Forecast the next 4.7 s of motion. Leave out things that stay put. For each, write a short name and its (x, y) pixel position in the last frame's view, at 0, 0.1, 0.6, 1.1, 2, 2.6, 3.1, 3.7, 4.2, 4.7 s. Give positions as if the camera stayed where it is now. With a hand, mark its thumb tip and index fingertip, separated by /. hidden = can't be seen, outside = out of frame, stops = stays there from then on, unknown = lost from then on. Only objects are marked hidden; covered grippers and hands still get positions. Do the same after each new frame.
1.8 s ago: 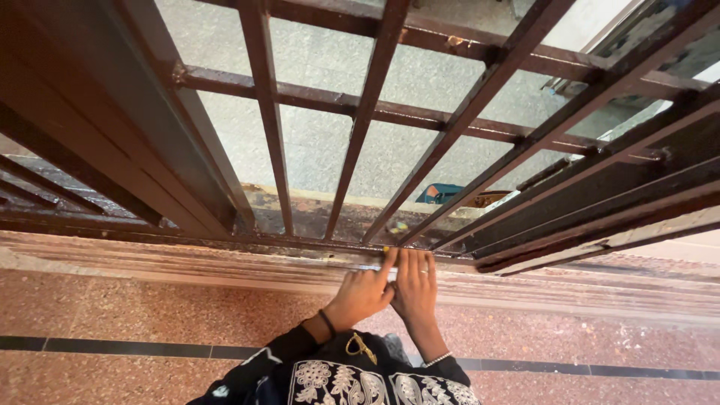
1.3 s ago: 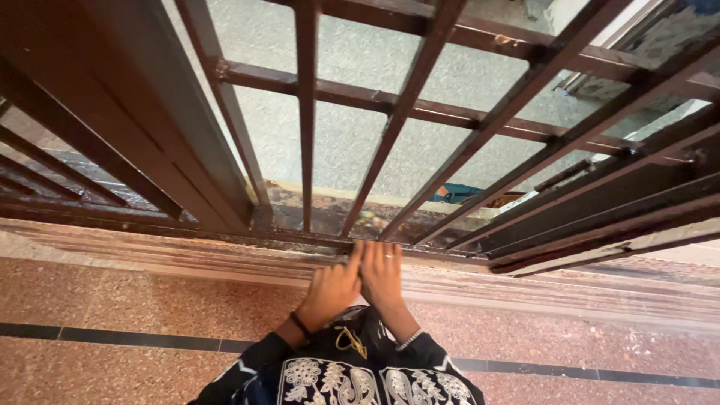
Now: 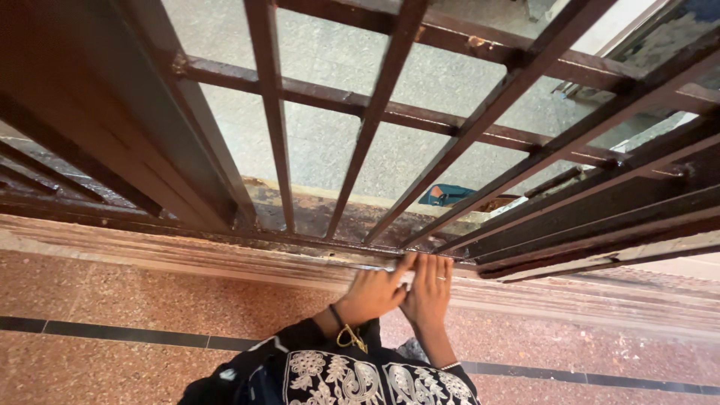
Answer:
yellow patterned cloth: hidden hidden (298, 222) (394, 226) (300, 206) (419, 227) (331, 206) (352, 221) (314, 243) (266, 271)
left hand: (402, 290)/(407, 246) (381, 287)/(384, 246) (293, 268)/(279, 225) (383, 286)/(382, 242) (297, 261)/(285, 218) (402, 283)/(408, 242) (314, 261)/(309, 219) (338, 278)/(329, 235) (389, 281)/(395, 233) (273, 285)/(252, 249)
right hand: (406, 281)/(424, 252) (387, 282)/(401, 250) (291, 258)/(293, 226) (384, 276)/(394, 244) (296, 248)/(296, 218) (409, 268)/(418, 240) (320, 248)/(319, 221) (339, 262)/(336, 232) (396, 268)/(407, 238) (285, 274)/(276, 251)

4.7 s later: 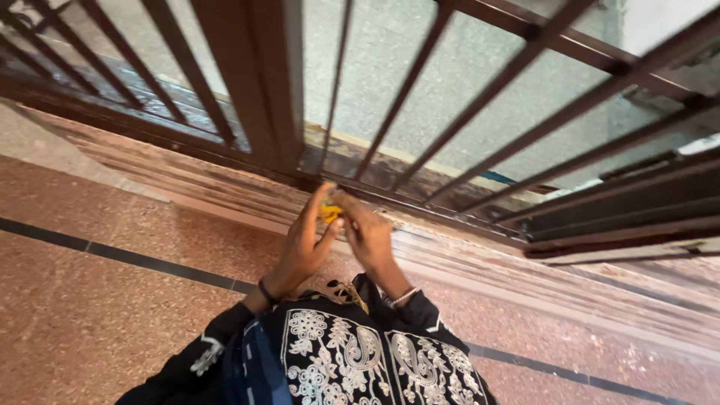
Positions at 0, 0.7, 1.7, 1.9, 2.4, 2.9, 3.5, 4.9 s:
yellow patterned cloth: (330, 210) (348, 96) (480, 116) (515, 54) (474, 62) (458, 58) (443, 53) hidden
left hand: (338, 223)/(324, 186) (376, 112)/(346, 61) (480, 119)/(481, 78) (557, 60)/(538, 57) (521, 66)/(484, 97) (407, 130)/(393, 149) (467, 61)/(465, 71) (423, 110)/(401, 140)
right hand: (342, 218)/(339, 195) (344, 240)/(358, 217) (604, 162)/(672, 156) (560, 143)/(603, 122) (624, 107)/(614, 142) (561, 81)/(568, 103) (556, 87)/(567, 103) (567, 89)/(577, 106)

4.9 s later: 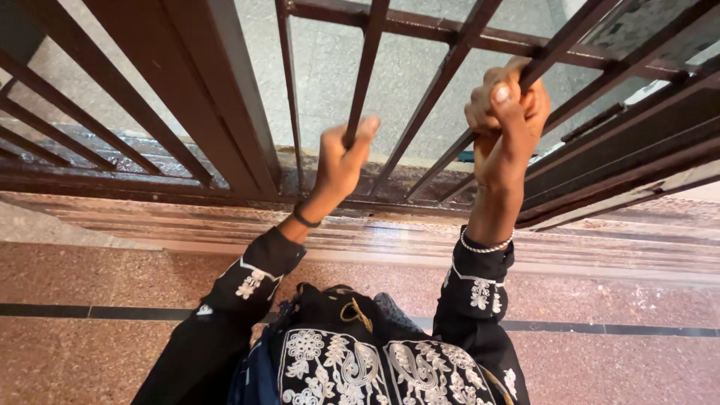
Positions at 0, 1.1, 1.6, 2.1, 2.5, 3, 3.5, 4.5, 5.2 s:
yellow patterned cloth: hidden (345, 179) (358, 137) (293, 101) (321, 166) (357, 94) (354, 158) (375, 128) (362, 172)
left hand: (371, 125)/(356, 158) (353, 182)/(351, 173) (352, 127)/(369, 100) (330, 74)/(327, 64) (350, 156)/(347, 166) (401, 89)/(388, 96) (384, 139)/(381, 139) (410, 104)/(400, 92) (381, 163)/(377, 168)
right hand: (499, 88)/(513, 100) (539, 89)/(517, 103) (443, 103)/(441, 104) (373, 106)/(386, 101) (405, 109)/(416, 103) (432, 110)/(440, 109) (447, 114)/(457, 107) (460, 109)/(469, 109) (433, 128)/(452, 93)

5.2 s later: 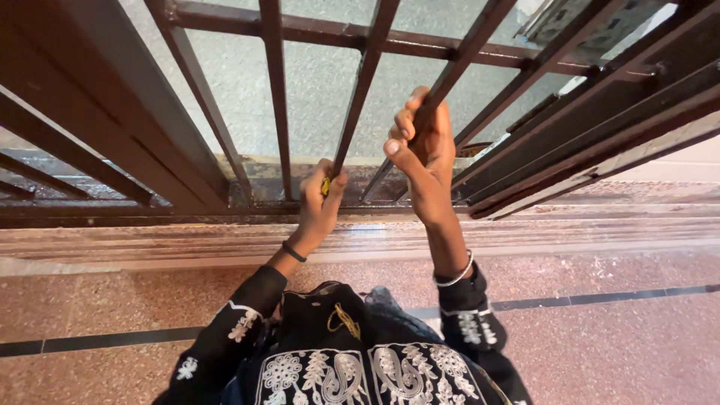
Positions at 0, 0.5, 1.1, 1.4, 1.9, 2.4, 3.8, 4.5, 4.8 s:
yellow patterned cloth: (326, 186) (356, 147) (329, 222) (284, 199) (259, 126) (278, 229) (95, 101) (192, 221) (86, 247)
left hand: (344, 174)/(341, 179) (393, 137)/(374, 116) (337, 214)/(327, 194) (287, 175)/(261, 142) (316, 118)/(320, 125) (293, 214)/(282, 193) (129, 68)/(11, 19) (208, 214)/(197, 163) (80, 249)/(97, 233)
right hand: (392, 139)/(407, 102) (423, 170)/(480, 147) (425, 159)/(431, 179) (429, 164)/(435, 185) (429, 163)/(434, 187) (435, 156)/(439, 181) (432, 167)/(437, 186) (473, 169)/(473, 187) (490, 159)/(481, 176)

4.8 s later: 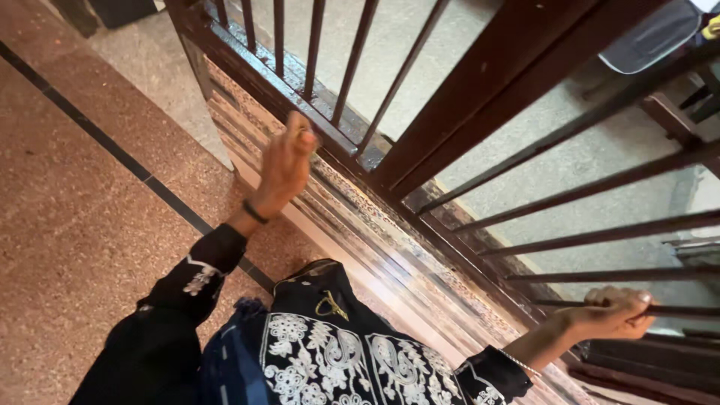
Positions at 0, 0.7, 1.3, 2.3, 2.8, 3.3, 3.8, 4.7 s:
yellow patterned cloth: (306, 137) (475, 112) (360, 180) (490, 133) (423, 178) (506, 33) (485, 72) (373, 166)
left hand: (308, 137)/(313, 133) (477, 127)/(474, 88) (369, 175)/(366, 159) (491, 140)/(494, 139) (422, 174)/(439, 153) (491, 54)/(501, 31) (489, 87)/(487, 83) (366, 165)/(381, 151)
right hand: (648, 296)/(621, 304) (713, 382)/(700, 380) (716, 404)/outside (552, 256)/(584, 262) (483, 184)/(511, 173) (489, 185)/(508, 174) (443, 184)/(519, 189) (561, 164)/(557, 185)

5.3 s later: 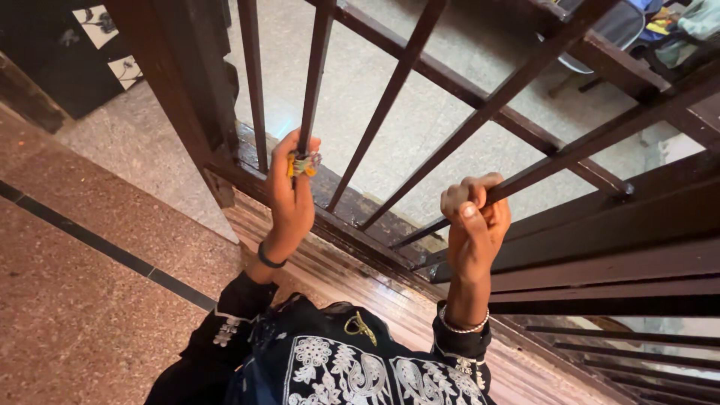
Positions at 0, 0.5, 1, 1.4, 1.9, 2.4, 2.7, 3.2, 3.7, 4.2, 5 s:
yellow patterned cloth: (303, 164) (294, 167) (351, 112) (297, 218) (262, 119) (286, 110) (282, 121) (288, 187) (155, 116) outside (282, 136)
left hand: (304, 161)/(303, 133) (286, 157)/(318, 161) (354, 109)/(359, 104) (293, 214)/(307, 198) (271, 111)/(292, 90) (307, 105)/(328, 119) (305, 115)/(310, 141) (290, 196)/(285, 176) (156, 112)/(177, 101) outside (284, 129)/(284, 92)
right hand: (465, 205)/(478, 205) (472, 211)/(483, 218) (474, 218)/(486, 228) (487, 231)/(496, 239) (486, 244)/(498, 253) (502, 279)/(507, 284) (498, 271)/(501, 273) (489, 237)/(501, 247) (495, 229)/(505, 240) (504, 239)/(511, 250) (510, 225)/(517, 235)

